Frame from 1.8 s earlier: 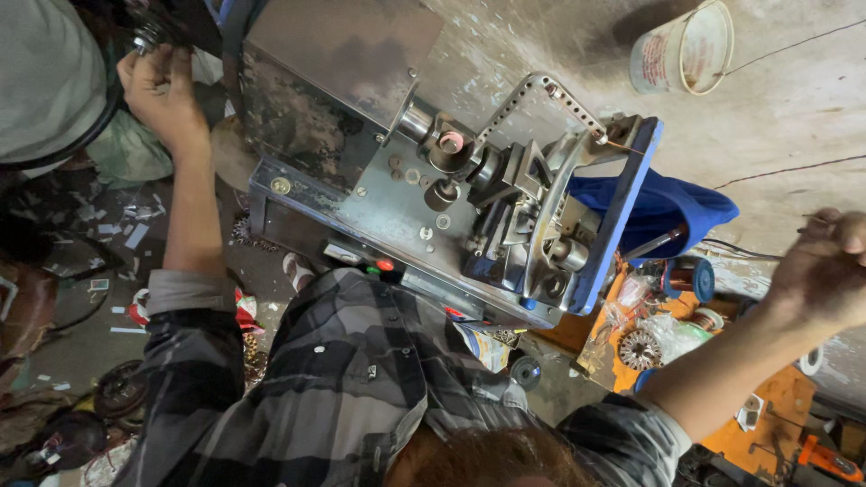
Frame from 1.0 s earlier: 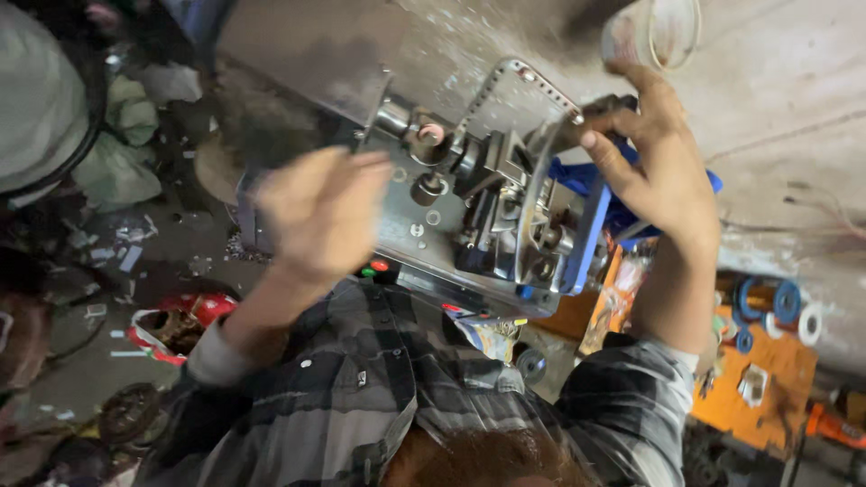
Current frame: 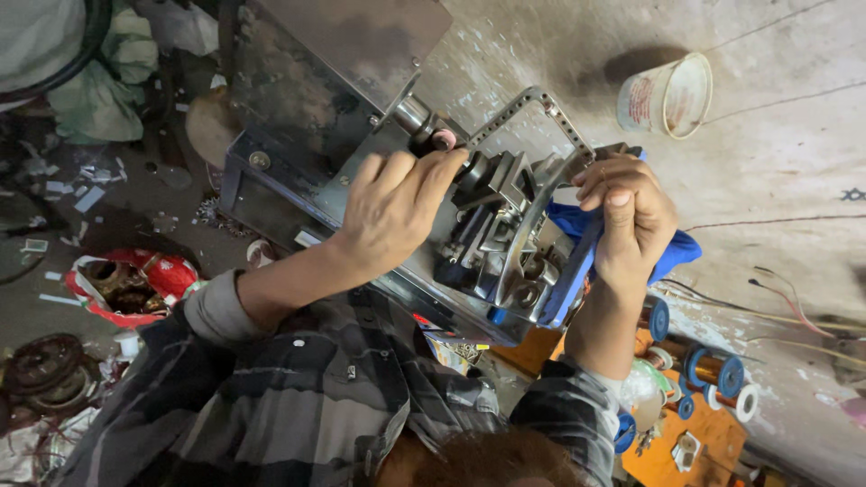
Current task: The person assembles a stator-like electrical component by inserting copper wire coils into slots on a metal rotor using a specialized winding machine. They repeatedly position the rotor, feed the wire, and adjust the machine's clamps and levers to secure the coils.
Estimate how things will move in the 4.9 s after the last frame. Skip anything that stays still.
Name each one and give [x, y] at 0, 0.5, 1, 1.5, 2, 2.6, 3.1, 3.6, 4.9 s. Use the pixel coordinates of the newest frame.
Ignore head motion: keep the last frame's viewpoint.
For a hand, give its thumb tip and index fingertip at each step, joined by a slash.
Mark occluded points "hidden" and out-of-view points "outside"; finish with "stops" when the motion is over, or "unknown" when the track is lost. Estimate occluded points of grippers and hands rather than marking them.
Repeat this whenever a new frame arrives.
left hand: [439, 179]/[457, 146] [431, 187]/[448, 150] [425, 203]/[443, 167] [193, 57]/[119, 28] [211, 25]/[168, 9] [185, 30]/[162, 17] [151, 50]/[129, 21] [156, 24]/[112, 9] [140, 23]/[118, 11]
right hand: [618, 191]/[592, 200] [626, 193]/[603, 201] [637, 196]/[612, 207] [595, 200]/[577, 210] [578, 187]/[560, 198] stops

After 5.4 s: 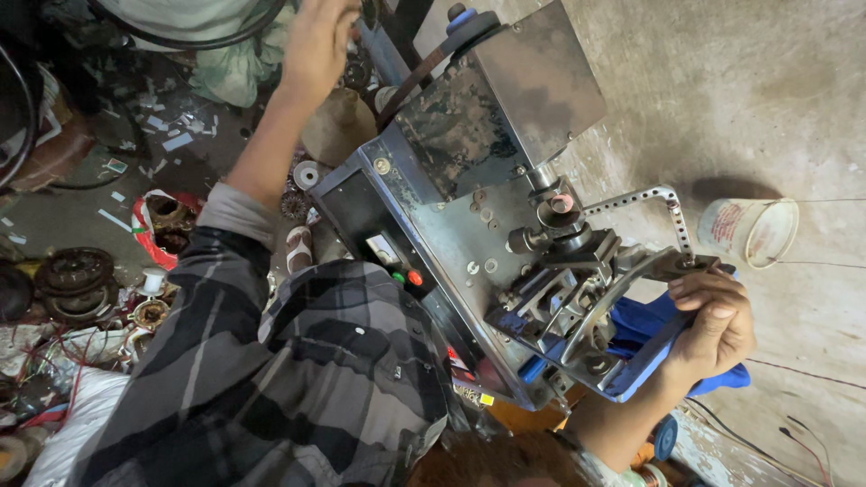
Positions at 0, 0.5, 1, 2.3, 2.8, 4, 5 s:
thin copper wire strand: hidden [709, 301] [747, 362] hidden [439, 302] [436, 288] hidden
left hand: [350, 19]/outside [343, 26]/[345, 9] [355, 80]/[355, 55] [445, 336]/[456, 324] [431, 323]/[431, 325] [433, 312]/[431, 323] [438, 303]/[432, 299]
right hand: [725, 307]/[685, 307] [860, 403]/[810, 398] outside [453, 312]/[447, 306] [451, 299]/[435, 302] [435, 291]/[426, 295] [434, 290]/[428, 287]

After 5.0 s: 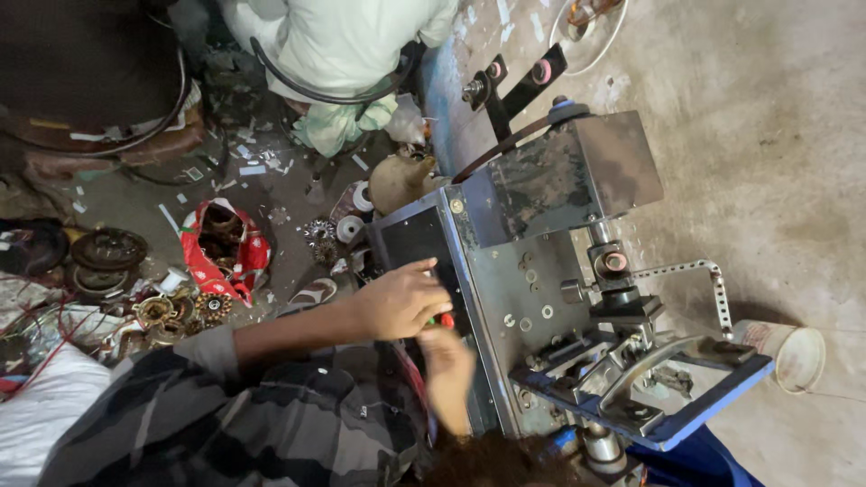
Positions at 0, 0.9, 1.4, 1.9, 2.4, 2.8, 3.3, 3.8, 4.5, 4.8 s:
left hand: [446, 314]/[441, 313] [438, 306]/[441, 302] [449, 325]/[452, 322] [447, 330]/[448, 324] [382, 373]/[387, 356] [357, 352]/[361, 346] [398, 382]/[402, 378] [469, 431]/[473, 427] [485, 293]/[489, 290] [489, 186]/[492, 186]
right hand: [441, 319]/[434, 319] [428, 344]/[418, 316] [426, 366]/[431, 335] [480, 346]/[481, 341] [392, 361]/[387, 358] [350, 435]/[348, 435] [411, 471]/[401, 472] outside [784, 363]/[800, 354] [795, 347]/[803, 345]

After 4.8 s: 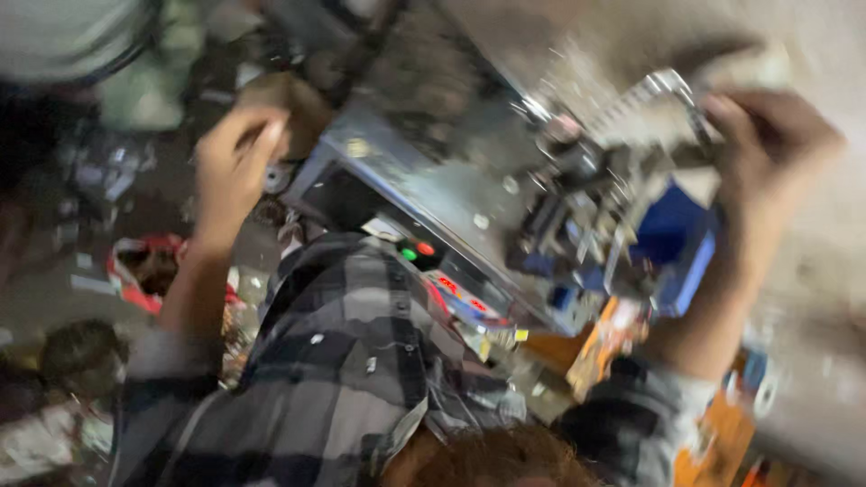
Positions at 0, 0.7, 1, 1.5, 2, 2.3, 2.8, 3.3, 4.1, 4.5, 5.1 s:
thin copper wire strand: hidden hidden hidden hidden hidden hidden hidden [812, 176] [824, 173] [821, 167] [780, 149]
left hand: [276, 128]/[282, 120] [278, 21]/outside [266, 35]/[270, 34] [253, 47]/[261, 37] [249, 52]/[252, 41] [248, 55]/[231, 27] [289, 28]/[288, 17] [790, 181]/[812, 163] [756, 120]/[784, 107] [760, 127]/[787, 114] [760, 138]/[771, 134]
right hand: [713, 111]/[723, 105] [662, 110]/[667, 101] [708, 122]/[710, 128] [716, 141]/[719, 151] [725, 117]/[728, 129] [721, 128]/[724, 131] [775, 143]/[781, 150] [810, 176]/[827, 183] [842, 194]/[845, 194] [841, 195]/[847, 192] [770, 160]/[784, 140]

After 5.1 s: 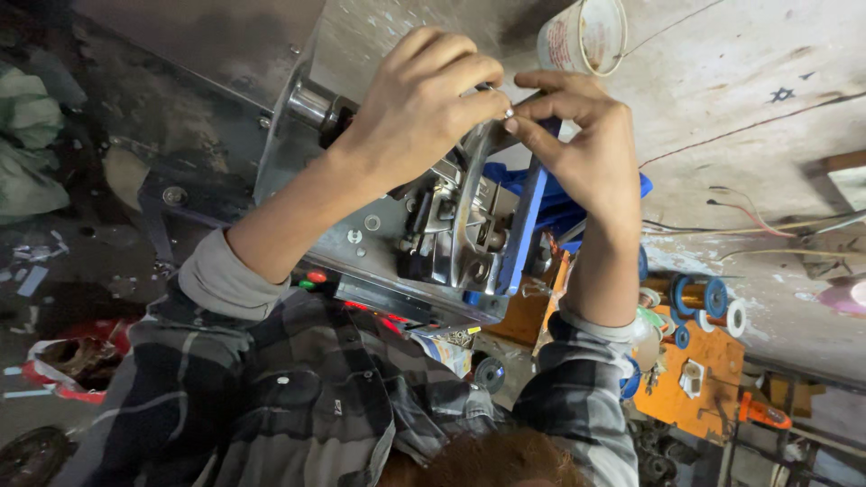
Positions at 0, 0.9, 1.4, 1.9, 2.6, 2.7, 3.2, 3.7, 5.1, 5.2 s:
thin copper wire strand: [510, 116] [574, 165] hidden hidden hidden hidden hidden hidden hidden hidden
left hand: [484, 110]/[491, 105] [357, 226]/[340, 187] [364, 216]/[362, 192] [368, 208]/[366, 173] [373, 269]/[364, 238] [355, 278]/[356, 261] [315, 305]/[308, 293] [322, 292]/[313, 284] [329, 293]/[323, 284] [330, 292]/[323, 284]
right hand: [512, 127]/[517, 105] [769, 262]/[779, 253] [416, 318]/[422, 322] [517, 248]/[528, 242] [539, 238]/[546, 221] [531, 244]/[534, 225] [513, 259]/[509, 251] [483, 273]/[486, 260] [487, 265]/[490, 252] [487, 265]/[493, 252]

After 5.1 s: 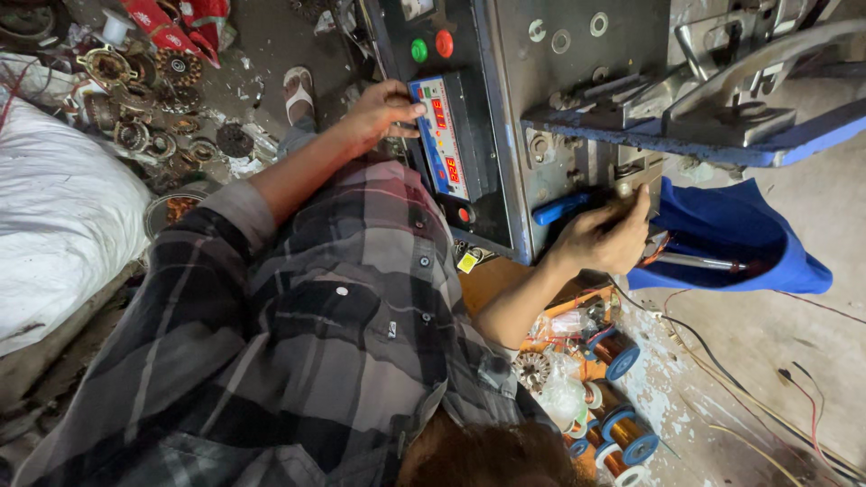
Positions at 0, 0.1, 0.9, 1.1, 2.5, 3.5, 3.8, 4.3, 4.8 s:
round slotted metal stator with shaft: [529, 369] [529, 369] [529, 369] [529, 369] [530, 257] [486, 221] [444, 209] [444, 261] [457, 252]
left hand: [421, 108]/[418, 97] [421, 109]/[418, 98] [418, 113]/[414, 104] [417, 114]/[413, 106] [375, 111]/[370, 111] [588, 353]/[632, 308] [533, 286]/[545, 256] [516, 323]/[531, 292] [525, 316]/[535, 282]
right hand: [631, 197]/[649, 187] [632, 197]/[651, 188] [633, 196]/[651, 189] [630, 192]/[648, 192] [592, 268]/[589, 276] [585, 352]/[566, 341] [540, 367]/[528, 331] [587, 359]/[577, 311] [590, 343]/[567, 299]

